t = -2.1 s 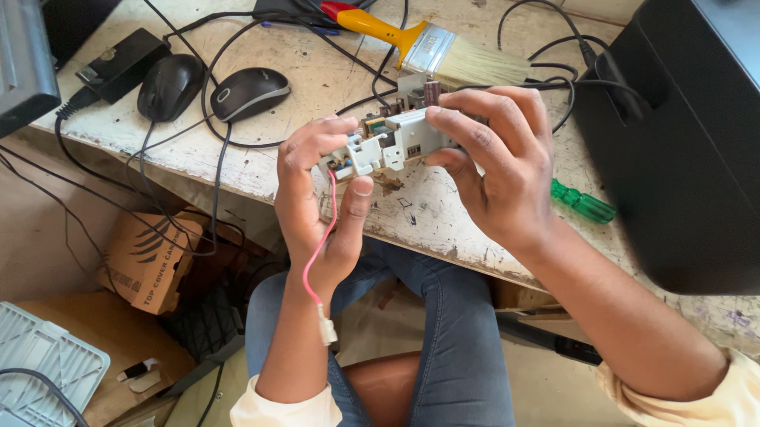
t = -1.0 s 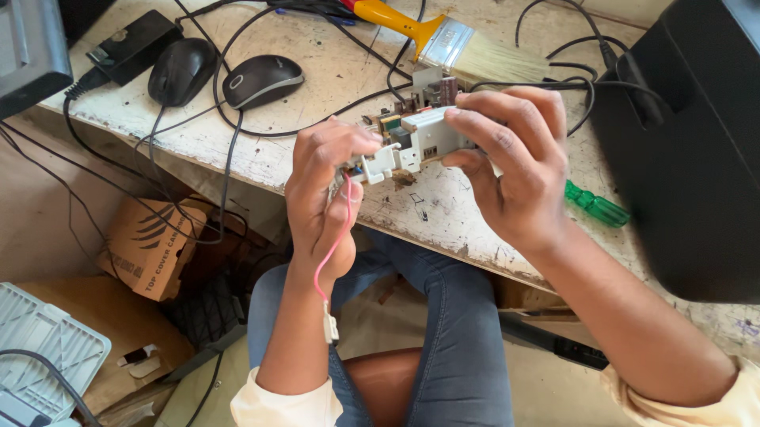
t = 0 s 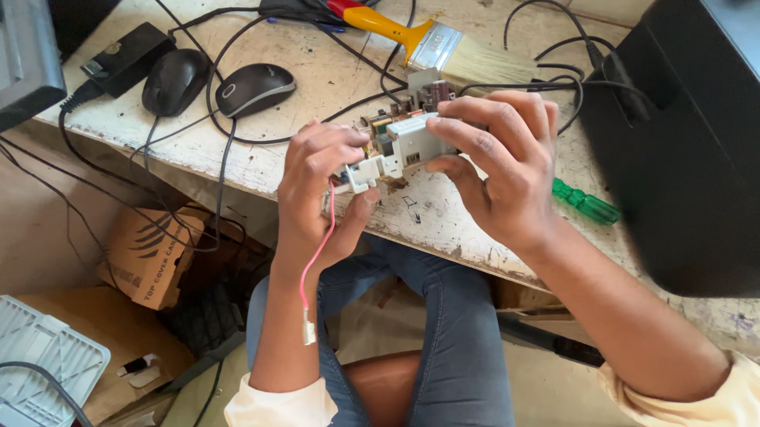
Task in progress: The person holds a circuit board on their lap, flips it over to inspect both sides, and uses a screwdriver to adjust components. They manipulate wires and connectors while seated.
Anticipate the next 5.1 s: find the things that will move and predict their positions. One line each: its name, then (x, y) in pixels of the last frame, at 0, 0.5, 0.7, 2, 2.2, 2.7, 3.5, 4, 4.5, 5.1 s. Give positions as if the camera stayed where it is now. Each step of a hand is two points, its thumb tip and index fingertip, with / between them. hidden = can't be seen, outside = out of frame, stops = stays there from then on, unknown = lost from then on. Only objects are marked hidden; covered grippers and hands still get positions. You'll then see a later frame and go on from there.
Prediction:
brown circuit board: (394, 135) (388, 157) (389, 160) (447, 116) (451, 112) (448, 129) (446, 138) (442, 138) (442, 142) (427, 131)
pink wire with white connector: (313, 259) (312, 294) (319, 291) (334, 278) (331, 280) (306, 287) (307, 292) (303, 291) (305, 285) (292, 291)
left hand: (376, 187)/(355, 158) (355, 211)/(357, 207) (359, 230)/(362, 214) (363, 213)/(332, 175) (358, 229)/(330, 173) (348, 226)/(344, 191) (337, 226)/(351, 192) (356, 243)/(352, 203) (360, 238)/(357, 205) (355, 237)/(343, 197)
right hand: (421, 162)/(433, 121) (404, 230)/(393, 177) (403, 230)/(392, 185) (422, 225)/(402, 192) (423, 217)/(404, 193) (421, 229)/(398, 215) (418, 232)/(397, 220) (418, 238)/(397, 222) (417, 237)/(398, 222) (420, 236)/(390, 217)

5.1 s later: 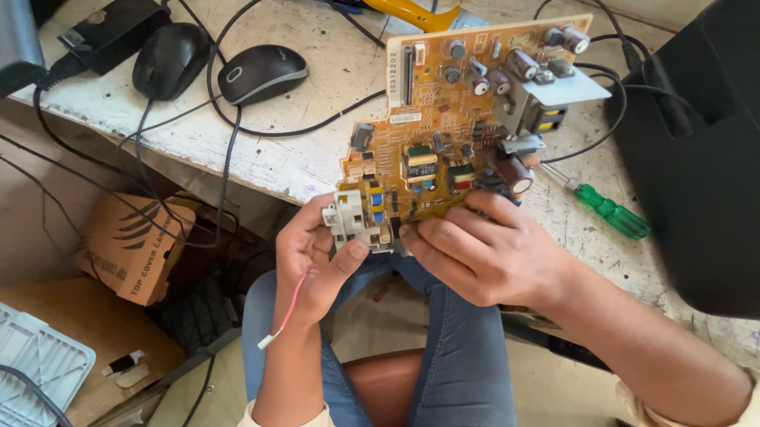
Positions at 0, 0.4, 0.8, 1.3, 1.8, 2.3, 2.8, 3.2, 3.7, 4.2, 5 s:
brown circuit board: (449, 133) (446, 133) (441, 124) (401, 160) (400, 167) (395, 168) (395, 168) (402, 167) (378, 150) (347, 152) (347, 145)
pink wire with white connector: (293, 301) (302, 302) (295, 236) (328, 295) (328, 321) (394, 324) (365, 266) (360, 297) (325, 267) (308, 285) (364, 249)
left hand: (365, 245)/(351, 199) (364, 235)/(353, 192) (217, 295)/(226, 209) (349, 243)/(316, 178) (380, 263)/(356, 181) (363, 356)/(378, 317) (421, 334)/(415, 317) (365, 338)/(365, 314) (358, 317)/(356, 300) (356, 322)/(345, 311) (411, 248)/(415, 221)
right hand: (438, 249)/(409, 228) (442, 248)/(408, 228) (421, 235)/(415, 194) (426, 242)/(400, 199) (412, 247)/(410, 199) (437, 203)/(431, 191) (455, 166)/(451, 159) (439, 251)/(478, 162) (429, 231)/(432, 201) (442, 210)/(414, 192) (435, 254)/(433, 242)

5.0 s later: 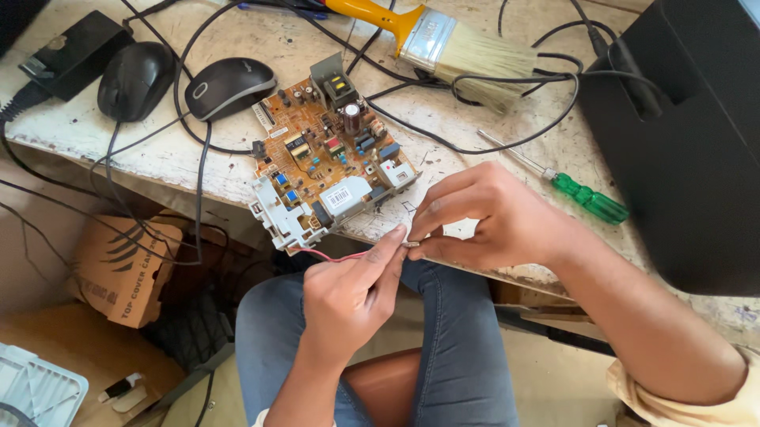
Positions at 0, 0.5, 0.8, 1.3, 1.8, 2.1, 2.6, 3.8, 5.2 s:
green-handled screwdriver: (560, 180) (560, 180) (560, 180) (560, 180) (560, 180) (560, 180) (551, 216) (472, 225) (500, 248)
pink wire with white connector: (347, 256) (349, 241) (375, 236) hidden hidden hidden hidden hidden hidden
left hand: (396, 250)/(397, 223) (389, 265)/(392, 264) (386, 243)/(393, 230) (385, 252)/(397, 241) (383, 258)/(394, 242) (383, 257)/(397, 243) (383, 249)/(394, 236) (385, 249)/(394, 233) (405, 256)/(397, 239)
right hand: (419, 254)/(415, 243) (421, 226)/(415, 220) (416, 236)/(415, 226) (498, 151)/(501, 136) (475, 165)/(476, 159) (504, 205)/(494, 194) (485, 217)/(474, 205) (453, 240)/(444, 229) (462, 155)/(448, 143)

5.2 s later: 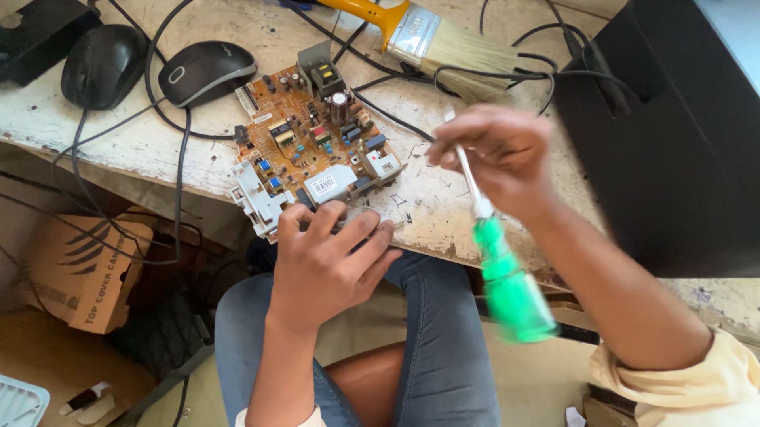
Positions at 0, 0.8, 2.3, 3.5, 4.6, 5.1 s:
green-handled screwdriver: (490, 237) (412, 118) (453, 155) (459, 163) (472, 158) (476, 165)
left hand: (393, 247)/(385, 230) (395, 249)/(387, 230) (385, 233)/(384, 228) (397, 249)/(383, 225) stops
right hand: (452, 147)/(439, 134) (424, 162)/(385, 127) (413, 209)/(412, 201) (410, 213)/(416, 202) (412, 213)/(417, 202) (419, 210)/(427, 201)

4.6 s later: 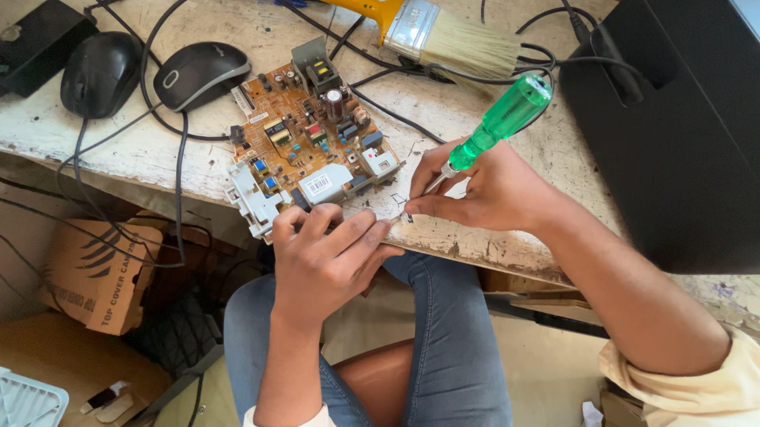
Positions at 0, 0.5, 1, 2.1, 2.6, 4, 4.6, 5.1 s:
green-handled screwdriver: (470, 152) (475, 160) (471, 165) (454, 146) (452, 159) (449, 158) (451, 170) (456, 163)
left hand: (397, 247)/(379, 223) (399, 247)/(382, 224) (397, 248)/(382, 224) (387, 249)/(371, 233) (377, 242)/(362, 232) (371, 236)/(359, 231) stops
right hand: (412, 211)/(417, 200) (420, 207)/(427, 198) (415, 215)/(421, 206) (401, 210)/(409, 213) (393, 221)/(395, 214) (389, 219)/(389, 209) (383, 230)/(386, 219) (388, 220)/(388, 213)

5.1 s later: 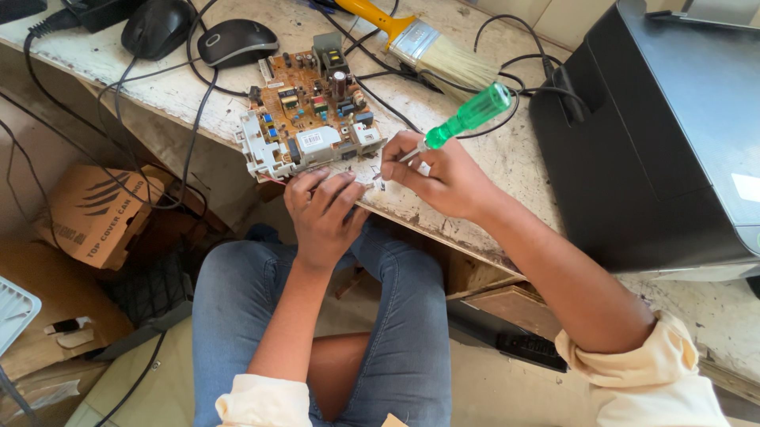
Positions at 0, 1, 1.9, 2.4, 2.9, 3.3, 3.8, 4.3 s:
brown circuit board: (305, 109) (305, 109) (305, 109) (305, 109) (305, 109) (305, 109) (305, 109) (320, 102)
green-handled screwdriver: (442, 134) (436, 127) (440, 134) (441, 134) (435, 139) (443, 119) (416, 85) (454, 89)
pink wire with white connector: (279, 181) (278, 182) (279, 179) (279, 179) (279, 179) (279, 180) (320, 223) hidden
left hand: (370, 201)/(360, 188) (367, 201)/(359, 188) (367, 198)/(359, 186) (368, 199)/(359, 187) (369, 199)/(359, 185) (368, 199)/(360, 185) (335, 198)/(327, 174) (350, 157)/(328, 124)
right hand: (384, 169)/(385, 167) (390, 169)/(394, 169) (382, 174)/(382, 170) (389, 174)/(387, 173) (388, 175)/(389, 171) (395, 157)/(402, 165) (399, 142)/(419, 150) (405, 134)/(409, 137)

